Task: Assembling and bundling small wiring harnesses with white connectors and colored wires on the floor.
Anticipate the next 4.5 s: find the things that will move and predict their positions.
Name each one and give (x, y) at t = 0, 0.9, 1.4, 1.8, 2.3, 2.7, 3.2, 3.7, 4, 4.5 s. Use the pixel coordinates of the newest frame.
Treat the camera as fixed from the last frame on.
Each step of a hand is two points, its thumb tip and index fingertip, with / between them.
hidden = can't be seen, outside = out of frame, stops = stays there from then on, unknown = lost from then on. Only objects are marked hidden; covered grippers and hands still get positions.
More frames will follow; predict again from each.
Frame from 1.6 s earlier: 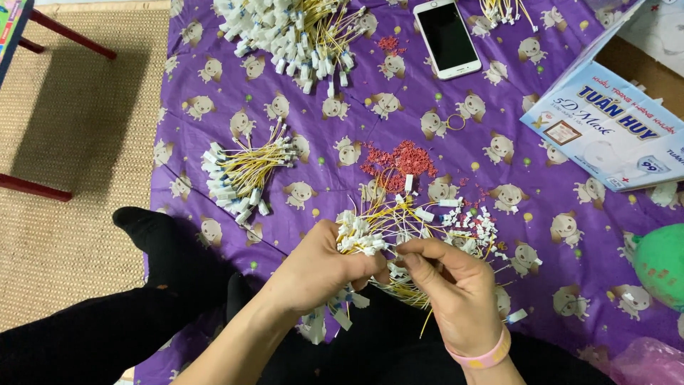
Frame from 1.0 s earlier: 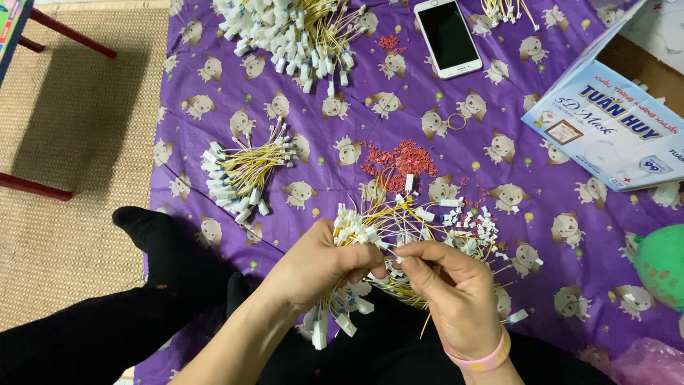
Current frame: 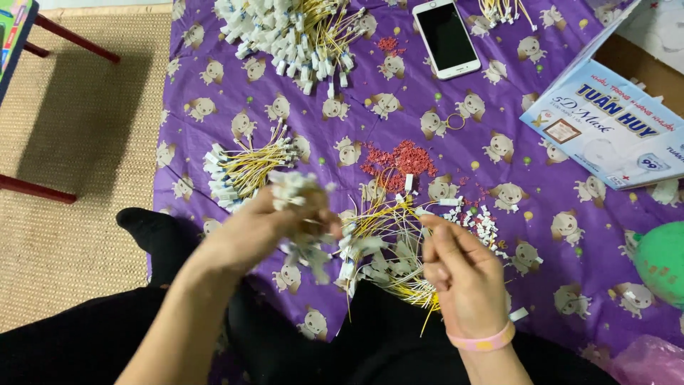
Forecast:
bundle of yellow wires with white connectors: (301, 219) (311, 226) (336, 254) (335, 241) (354, 264) (361, 273) (359, 269) (346, 263) (355, 264) (352, 265)
single wire harness with white connector: hidden hidden (371, 265) (355, 270) (340, 304) (350, 310) hidden hidden hidden hidden
left hand: (307, 205)/(329, 213) (329, 230)/(317, 232) (372, 254)/(370, 262) (361, 231)/(364, 236) (387, 272)/(390, 264) (397, 277)/(401, 270) (391, 273)/(394, 269) (376, 267)/(380, 263) (383, 275)/(386, 267) (385, 283)/(388, 271)
right hand: (439, 235)/(424, 222) (391, 249)/(373, 247) (377, 270)/(377, 284) (351, 298)/(359, 310) (423, 247)/(407, 243) (417, 254)/(408, 247) (414, 251)/(405, 255) (426, 239)/(406, 238) (412, 254)/(390, 239) (415, 267)/(405, 251)

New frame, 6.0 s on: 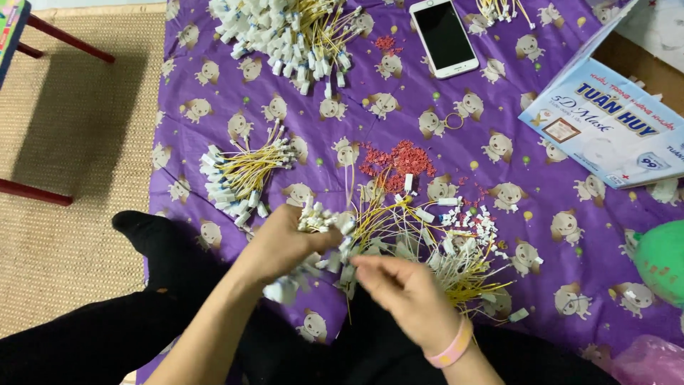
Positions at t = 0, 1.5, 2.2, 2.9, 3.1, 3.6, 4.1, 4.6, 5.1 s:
bundle of yellow wires with white connectors: (307, 244) (352, 269) (358, 276) (357, 275) (354, 273) (351, 270) (344, 265) (345, 267) (347, 273)
left hand: (334, 244)/(334, 239) (384, 274)/(387, 268) (384, 293)/(390, 283) (382, 289)/(383, 284) (383, 288)/(381, 283) (382, 280)/(383, 271) (374, 264)/(381, 258) (374, 271)/(375, 267) (374, 272)/(375, 265)
right hand: (362, 273)/(349, 265) (456, 236)/(444, 233) (404, 277)/(398, 267) (457, 241)/(444, 218) (422, 266)/(413, 275) (414, 262)/(400, 263) (418, 247)/(398, 227) (411, 265)/(391, 246) (412, 269)/(407, 252)

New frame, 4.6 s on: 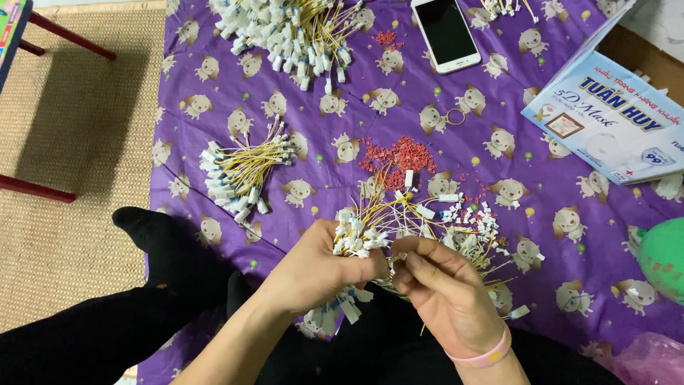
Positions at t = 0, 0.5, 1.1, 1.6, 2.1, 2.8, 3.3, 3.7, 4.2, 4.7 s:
bundle of yellow wires with white connectors: (348, 265) (351, 271) (358, 278) (363, 282) (366, 279) (318, 232) (304, 252) (310, 264) (339, 262) (341, 252)
single wire harness with white connector: hidden hidden hidden hidden hidden hidden hidden hidden (369, 270) (355, 295)
left hand: (378, 269)/(378, 265) (378, 270)/(379, 263) (384, 266)/(381, 273) (392, 264)/(389, 271) (394, 261)/(398, 264) (344, 235)/(329, 236) (336, 257)/(331, 250) (340, 270)/(340, 264) (375, 263)/(377, 261) (370, 248)/(377, 241)
right hand: (414, 264)/(395, 244) (416, 268)/(411, 250) (422, 266)/(423, 250) (421, 261)/(422, 246) (422, 258)/(419, 246) (460, 228)/(424, 222) (434, 242)/(426, 219) (420, 245)/(403, 244) (370, 282)/(370, 303) (380, 288)/(369, 280)

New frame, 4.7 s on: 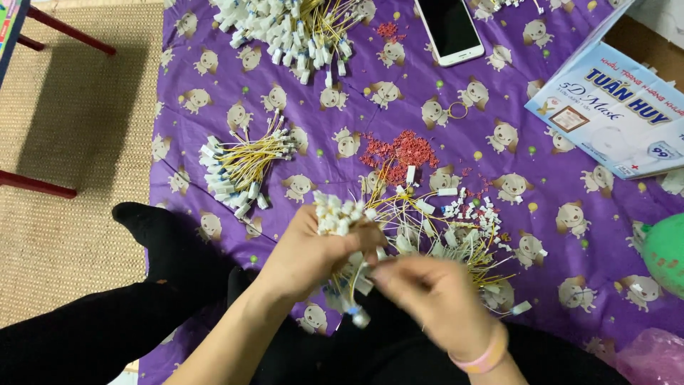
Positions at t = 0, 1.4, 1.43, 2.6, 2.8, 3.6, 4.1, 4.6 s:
bundle of yellow wires with white connectors: (342, 246) (354, 265) (354, 265) (355, 270) (356, 270) (353, 263) (353, 262) (206, 135)
single wire harness with white connector: (356, 289) (315, 312) (315, 312) (316, 314) (318, 315) (326, 302) (324, 305) hidden
left hand: (371, 241)/(378, 234) (383, 266)/(388, 260) (382, 266)/(387, 261) (383, 268)/(386, 262) (387, 269)/(390, 259) (386, 259)/(396, 257) (387, 255)/(394, 255) (279, 140)/(236, 100)
right hand: (381, 282)/(370, 274) (425, 239)/(414, 248) (425, 240)/(413, 247) (423, 262)/(412, 246) (418, 260)/(410, 242) (419, 255)/(412, 243) (406, 259)/(399, 247) (422, 242)/(400, 229)

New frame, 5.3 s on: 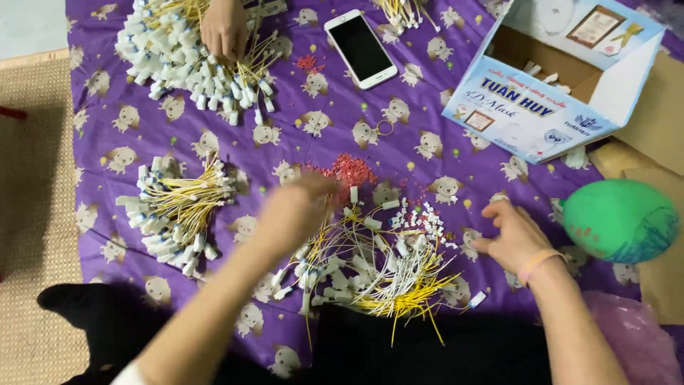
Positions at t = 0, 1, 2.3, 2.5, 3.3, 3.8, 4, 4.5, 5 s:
handful of small white connectors: (423, 220) (435, 219) (431, 210) (431, 210) (438, 206) (468, 206) (481, 200) (469, 204) (457, 206)
left hand: (337, 205)/(339, 189) (395, 241)/(404, 202) (415, 225)/(420, 197) (417, 224)/(422, 201) (432, 216)/(437, 201) (446, 188)/(451, 185) (416, 219)/(422, 191) (417, 224)/(422, 213) (439, 208)/(438, 200)
right hand: (477, 247)/(487, 216) (441, 256)/(457, 193) (442, 227)/(437, 197) (439, 224)/(434, 199) (439, 216)/(428, 199) (468, 180)/(455, 187) (481, 169)/(467, 177) (471, 176)/(454, 185) (464, 174)/(442, 180)

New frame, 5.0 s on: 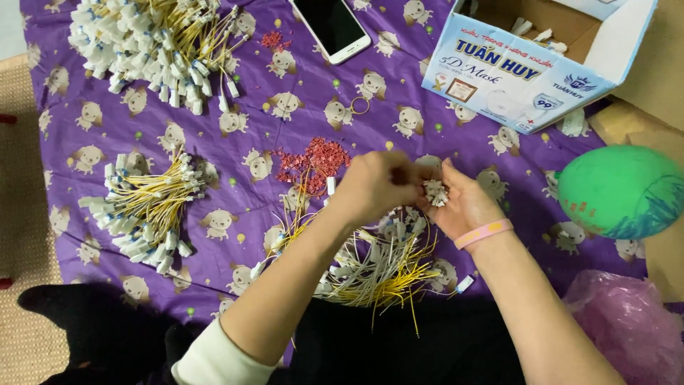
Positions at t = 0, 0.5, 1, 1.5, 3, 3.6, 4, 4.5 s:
handful of small white connectors: (435, 192) (426, 192) (425, 197) (427, 200) (430, 203) (425, 213) hidden hidden
single wire harness with white connector: hidden hidden hidden hidden hidden (271, 259) (262, 280) (253, 285)
left hand: (413, 197)/(414, 187) (404, 191)/(405, 184) (392, 188)/(392, 181) (389, 181)/(393, 177) (393, 191)/(400, 183) (254, 268)/(247, 246) (250, 280)/(248, 269) (237, 308)/(250, 290)
right hand: (447, 156)/(425, 163) (435, 163)/(415, 167) (428, 169)/(411, 169) (431, 169)/(420, 177) (425, 176)/(411, 174) (434, 161)/(404, 200) (284, 264)/(283, 292) (278, 291)/(267, 312)

